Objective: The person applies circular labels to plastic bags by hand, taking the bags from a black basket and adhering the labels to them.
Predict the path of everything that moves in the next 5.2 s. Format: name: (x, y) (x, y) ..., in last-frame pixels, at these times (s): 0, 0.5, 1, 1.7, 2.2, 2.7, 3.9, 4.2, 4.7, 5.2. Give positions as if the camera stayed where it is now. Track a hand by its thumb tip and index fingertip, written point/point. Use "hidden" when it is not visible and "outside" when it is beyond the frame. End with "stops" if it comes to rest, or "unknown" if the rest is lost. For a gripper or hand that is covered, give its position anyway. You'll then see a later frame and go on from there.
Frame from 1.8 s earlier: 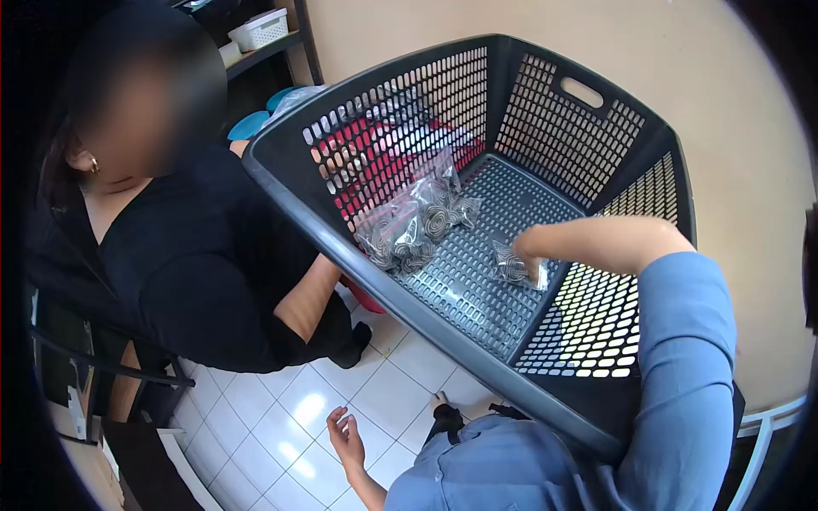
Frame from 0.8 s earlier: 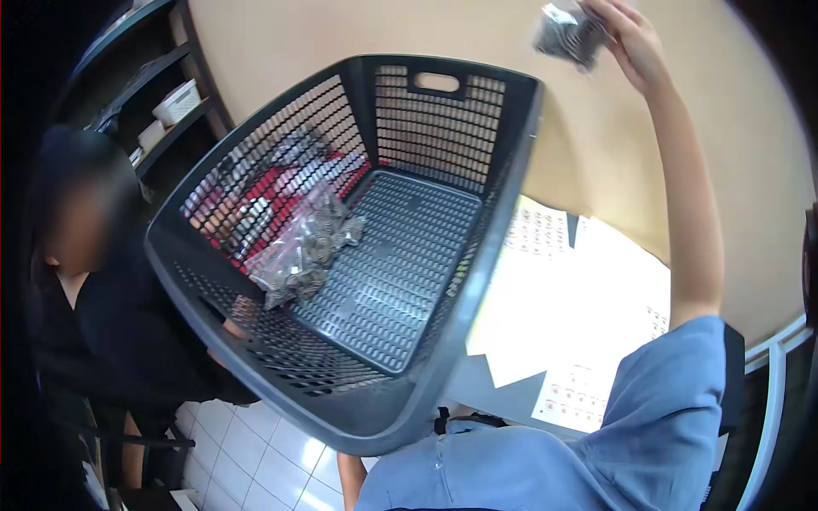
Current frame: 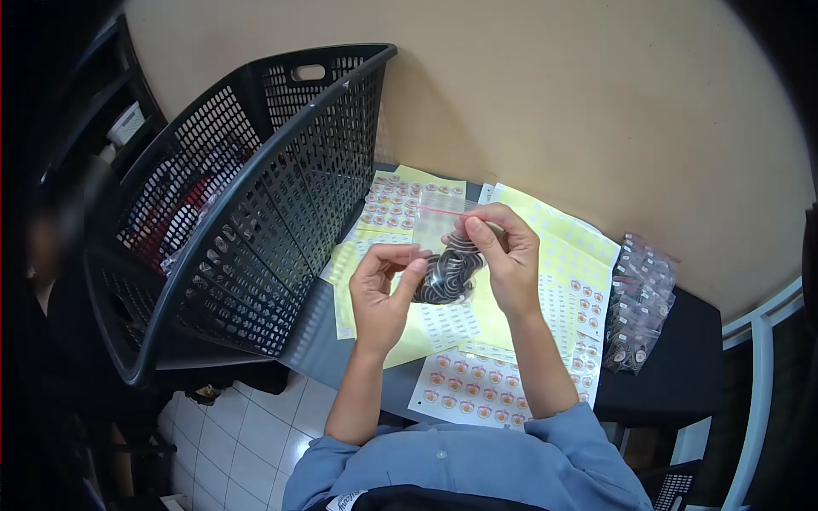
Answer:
zip bag of striped dark coils (first): (444, 259) (411, 266) (368, 255) (371, 289) (387, 244) (381, 241) (391, 231) (379, 233) (380, 244) (391, 255)
round pink and orange sticker (first): hidden hidden hidden hidden hidden (382, 177) (420, 191) (407, 220) (403, 238) (378, 256)
left hand: (425, 265)/(417, 250) (404, 254)/(398, 244) (373, 241)/(365, 238) (356, 262)/(369, 254) (375, 233)/(385, 231) (368, 231)/(378, 229) (392, 234)/(391, 214) (384, 238)/(382, 213) (374, 246)/(371, 226) (382, 252)/(391, 230)
right hand: (469, 225)/(462, 223) (420, 252)/(423, 243) (384, 245)/(390, 239) (401, 268)/(391, 265) (418, 231)/(415, 229) (384, 184)/(381, 180) (426, 200)/(423, 188) (409, 224)/(417, 201) (410, 229)/(400, 217) (392, 257)/(359, 210)

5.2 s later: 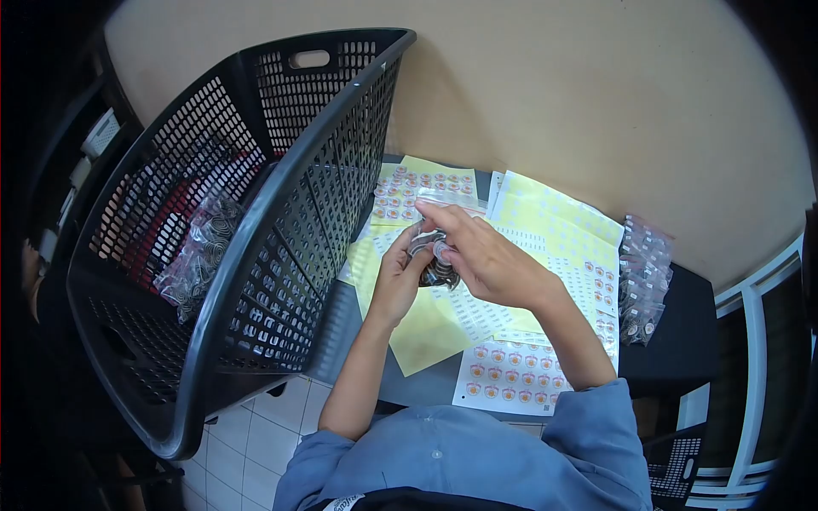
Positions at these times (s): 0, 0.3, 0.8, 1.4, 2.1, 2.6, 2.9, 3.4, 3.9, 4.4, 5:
zip bag of striped dark coils (first): (437, 249) (438, 251) (438, 237) (447, 248) (444, 246) (438, 252) (433, 254) (401, 221) (405, 225) (429, 237) (515, 271)
round pink and orange sticker (first): (442, 252) (443, 250) (448, 247) (453, 263) (448, 252) (440, 260) (436, 262) (401, 226) (405, 228) (434, 243) (560, 312)
left hand: (429, 247)/(433, 224) (432, 245)/(435, 223) (439, 246)/(430, 213) (446, 254)/(439, 225) (446, 263)/(434, 224) (437, 268)/(425, 227) (423, 251)/(424, 226) (405, 223)/(400, 205) (398, 224)/(404, 211) (418, 235)/(429, 220) (507, 255)/(514, 251)
right hand: (452, 252)/(423, 202) (451, 251)/(415, 205) (454, 249)/(487, 173) (457, 240)/(486, 198) (460, 258)/(478, 212) (453, 259)/(474, 215) (443, 267)/(476, 210) (461, 277)/(472, 249) (434, 306)/(449, 283) (439, 250)/(448, 238) (568, 318)/(577, 317)

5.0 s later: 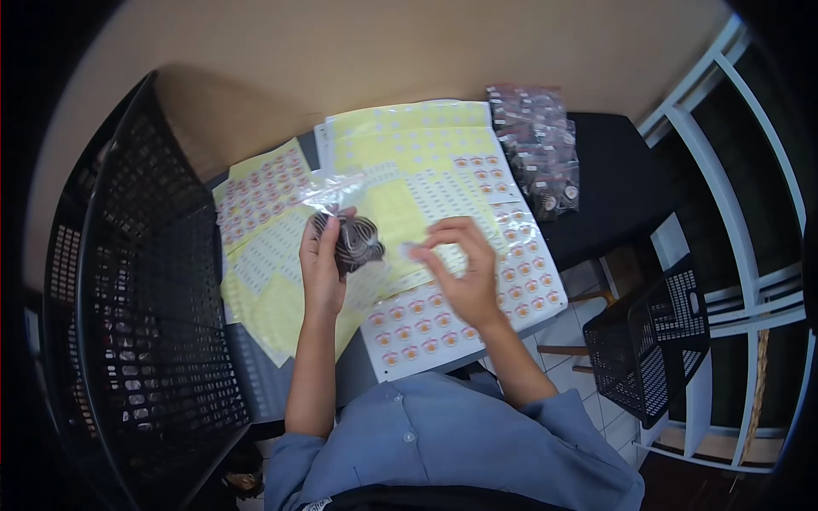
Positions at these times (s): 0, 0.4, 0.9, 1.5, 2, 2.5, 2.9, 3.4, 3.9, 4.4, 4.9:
zip bag of striped dark coils (first): (345, 230) (413, 242) (394, 231) (372, 243) (271, 292) (244, 263) (252, 253) (260, 256) (261, 253) (247, 252) (230, 245)
round pink and orange sticker (first): (409, 252) (579, 240) (543, 243) hidden hidden hidden hidden hidden hidden hidden hidden
small white rectangular label: hidden hidden hidden hidden hidden hidden hidden hidden (300, 272) (223, 250) (212, 258)
left hand: (323, 220)/(334, 209) (390, 225)/(405, 223) (373, 218)/(385, 210) (347, 233)/(360, 222) (246, 296)/(257, 275) (226, 261)/(238, 250) (234, 255)/(245, 240) (240, 253)/(250, 239) (249, 251)/(250, 240) (248, 257)/(234, 239) (238, 263)/(222, 243)
right hand: (424, 253)/(433, 247) (581, 244)/(581, 247) (548, 243)/(552, 244) (541, 252)/(542, 247) (582, 227)/(582, 220) (329, 300)/(320, 270) (303, 303)/(303, 271) (303, 297)/(302, 279) (304, 286)/(305, 282) (228, 255)/(228, 249) (220, 266)/(216, 260)

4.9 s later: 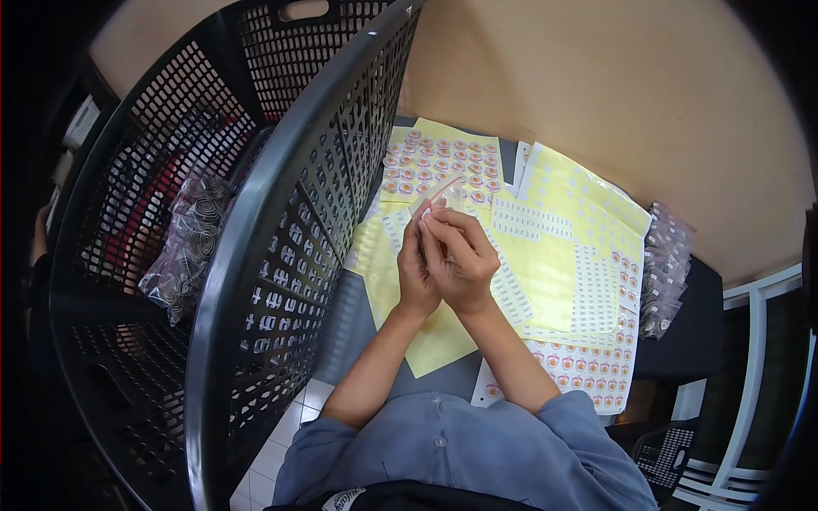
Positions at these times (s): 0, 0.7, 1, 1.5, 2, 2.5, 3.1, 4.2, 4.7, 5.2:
zip bag of striped dark coils (first): (438, 211) (437, 206) (436, 207) (417, 227) (414, 217) (420, 217) (432, 228) (467, 216) (497, 244) (508, 249)
small white rectangular label: (426, 215) (419, 214) (417, 214) (391, 212) hidden hidden hidden hidden (482, 191) (493, 196)
round pink and orange sticker (second): hidden hidden hidden hidden hidden (415, 140) (416, 138) (544, 175) (526, 264) (531, 256)
left hand: (438, 235)/(427, 201) (436, 233)/(420, 203) (433, 234)/(424, 203) (408, 226)/(400, 208) (404, 216)/(398, 199) (408, 215)/(401, 199) (427, 223)/(413, 202) (456, 208)/(467, 192) (484, 232)/(500, 210) (499, 232)/(508, 209)
right hand: (428, 228)/(432, 221) (418, 232)/(420, 218) (424, 230)/(431, 209) (428, 154)/(427, 143) (393, 157)/(396, 145) (421, 139)/(418, 135) (420, 134)/(422, 131) (571, 172)/(557, 162) (537, 253)/(524, 218) (542, 251)/(536, 219)

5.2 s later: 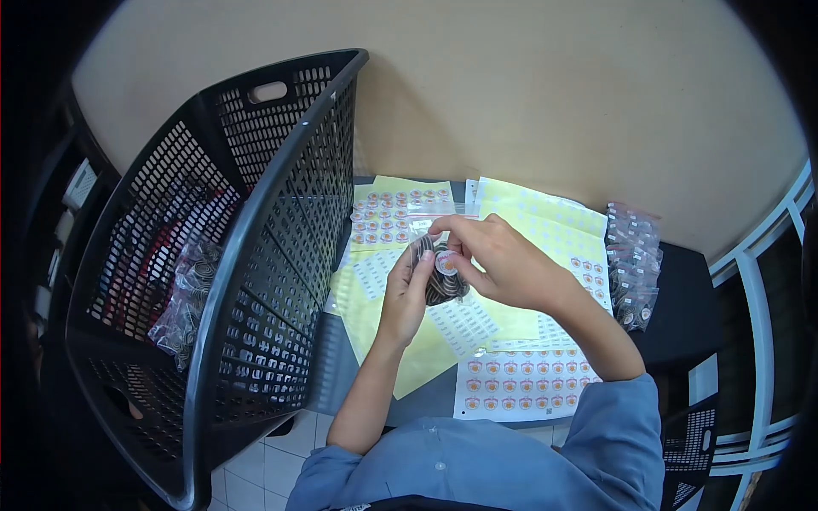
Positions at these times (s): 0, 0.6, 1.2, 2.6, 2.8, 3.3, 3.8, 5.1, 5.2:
zip bag of striped dark coils (first): (441, 266) (488, 262) (540, 271) (658, 304) (662, 300) (689, 285) (650, 271) hidden hidden
small white rectangular label: (421, 226) (478, 235) (524, 237) (653, 277) (658, 274) (691, 268) hidden hidden hidden
round pink and orange sticker (second): (446, 262) (497, 271) (547, 275) (658, 308) (663, 304) (688, 289) (653, 276) hidden hidden
left hand: (429, 252)/(438, 234) (495, 278)/(489, 236) (543, 265)/(539, 242) (656, 296)/(655, 283) (663, 288)/(663, 280) (644, 276)/(620, 247) (514, 256)/(487, 240) (238, 488)/(219, 466) (233, 487)/(215, 472)
right hand: (457, 257)/(443, 233) (500, 266)/(533, 216) (547, 282)/(573, 253) (667, 307)/(668, 294) (672, 310)/(671, 298) (690, 294)/(689, 289) (655, 278)/(656, 276) (144, 251)/(139, 243) (162, 266)/(156, 258)

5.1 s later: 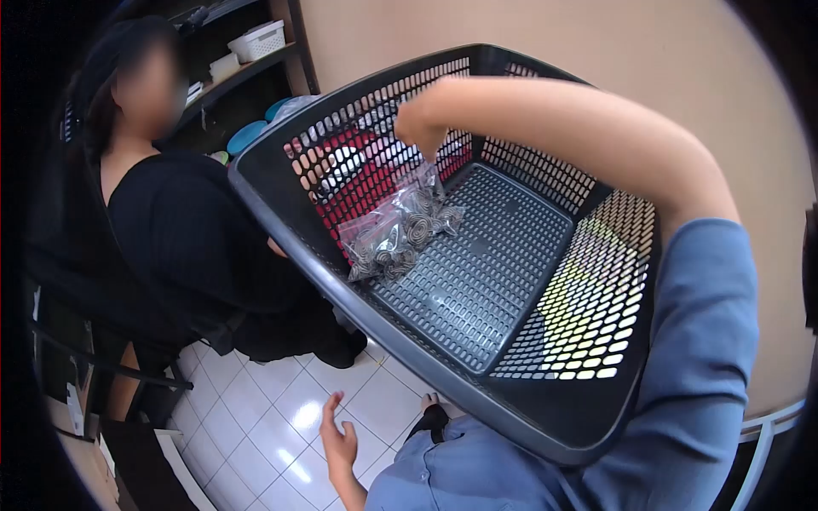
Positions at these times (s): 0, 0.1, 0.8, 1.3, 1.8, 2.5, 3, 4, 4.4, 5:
zip bag of striped dark coils (second): (426, 190) (426, 190) (427, 192) (700, 107) (714, 365) (711, 369) (701, 357) (702, 370) (699, 373) (700, 367)
left hand: (344, 426)/(337, 395) (332, 420)/(320, 398) (371, 399)/(357, 378) (444, 423)/(453, 402) (659, 391)/(662, 358) (704, 354)/(703, 350) (696, 340)/(696, 335) (697, 353)/(696, 350) (692, 356)/(690, 356) (685, 343)/(684, 340)
right hand: (437, 155)/(417, 139) (427, 178)/(412, 164) (433, 174)/(428, 163) unknown

